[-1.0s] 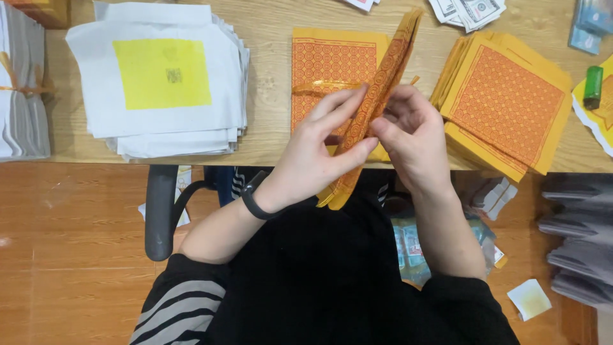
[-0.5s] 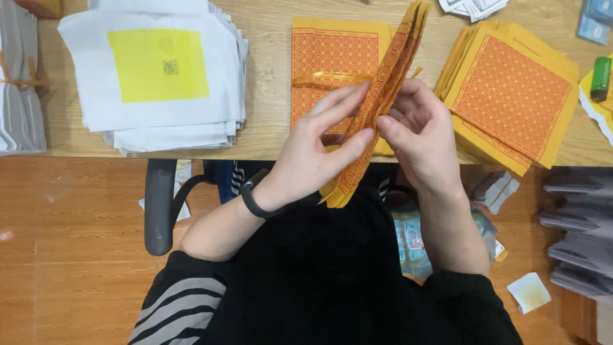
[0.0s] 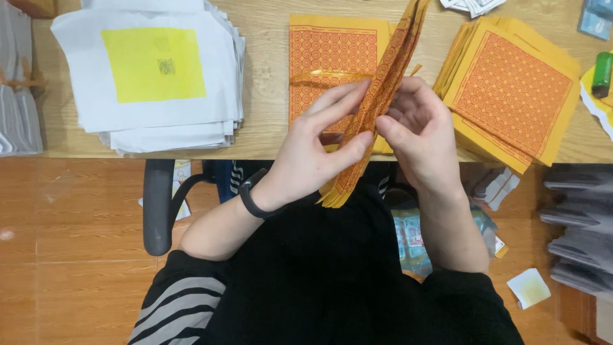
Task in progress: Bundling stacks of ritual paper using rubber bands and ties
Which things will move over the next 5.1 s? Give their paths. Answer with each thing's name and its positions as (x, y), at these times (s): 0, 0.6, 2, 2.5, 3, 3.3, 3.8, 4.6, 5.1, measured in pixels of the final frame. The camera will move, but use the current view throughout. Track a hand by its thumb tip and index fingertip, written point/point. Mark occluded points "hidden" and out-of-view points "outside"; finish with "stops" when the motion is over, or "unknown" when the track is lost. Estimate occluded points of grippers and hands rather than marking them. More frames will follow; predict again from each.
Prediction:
orange patterned ritual paper sheaf: (371, 101) (371, 99) (375, 92) (333, 80) (371, 71) (587, 45) (535, 97) (529, 103) (529, 103)
orange patterned ritual paper sheaf: (382, 102) (384, 101) (420, 75) (567, 71) (552, 87) outside outside hidden hidden
left hand: (369, 137)/(370, 83) (371, 134)/(371, 82) (365, 117)/(369, 73) (303, 73)/(297, 35) (345, 62)/(339, 20) (531, 57)/outside (504, 109)/(517, 100) (344, 167)/(362, 129) (331, 162)/(334, 119)
right hand: (379, 120)/(386, 86) (380, 120)/(388, 85) (375, 113)/(383, 92) (587, 92)/(591, 58) (565, 107)/(568, 83) outside (582, 123)/(598, 111) (445, 115)/(439, 105) (393, 126)/(397, 99)

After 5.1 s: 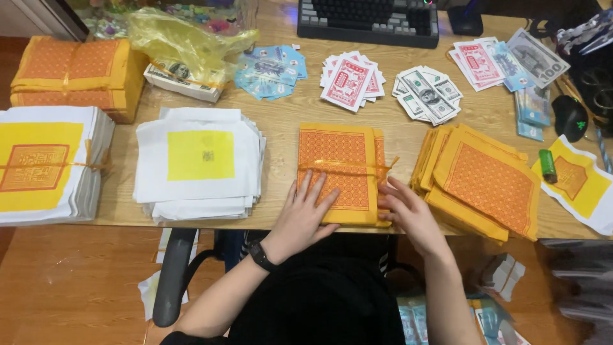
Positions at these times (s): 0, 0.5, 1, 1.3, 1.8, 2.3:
orange patterned ritual paper sheaf: (337, 172) (339, 171) (339, 169) (343, 179) (359, 176) (357, 164)
left hand: (337, 227)/(338, 191) (335, 210)/(335, 197) (347, 198)/(345, 191) (359, 223)/(359, 213) (341, 196)/(341, 173) (364, 194)/(351, 140)
right hand: (385, 197)/(387, 178) (394, 186)/(390, 160) (399, 181)/(399, 151) (374, 211)/(365, 201) (388, 162)/(394, 144) (352, 174)/(364, 149)

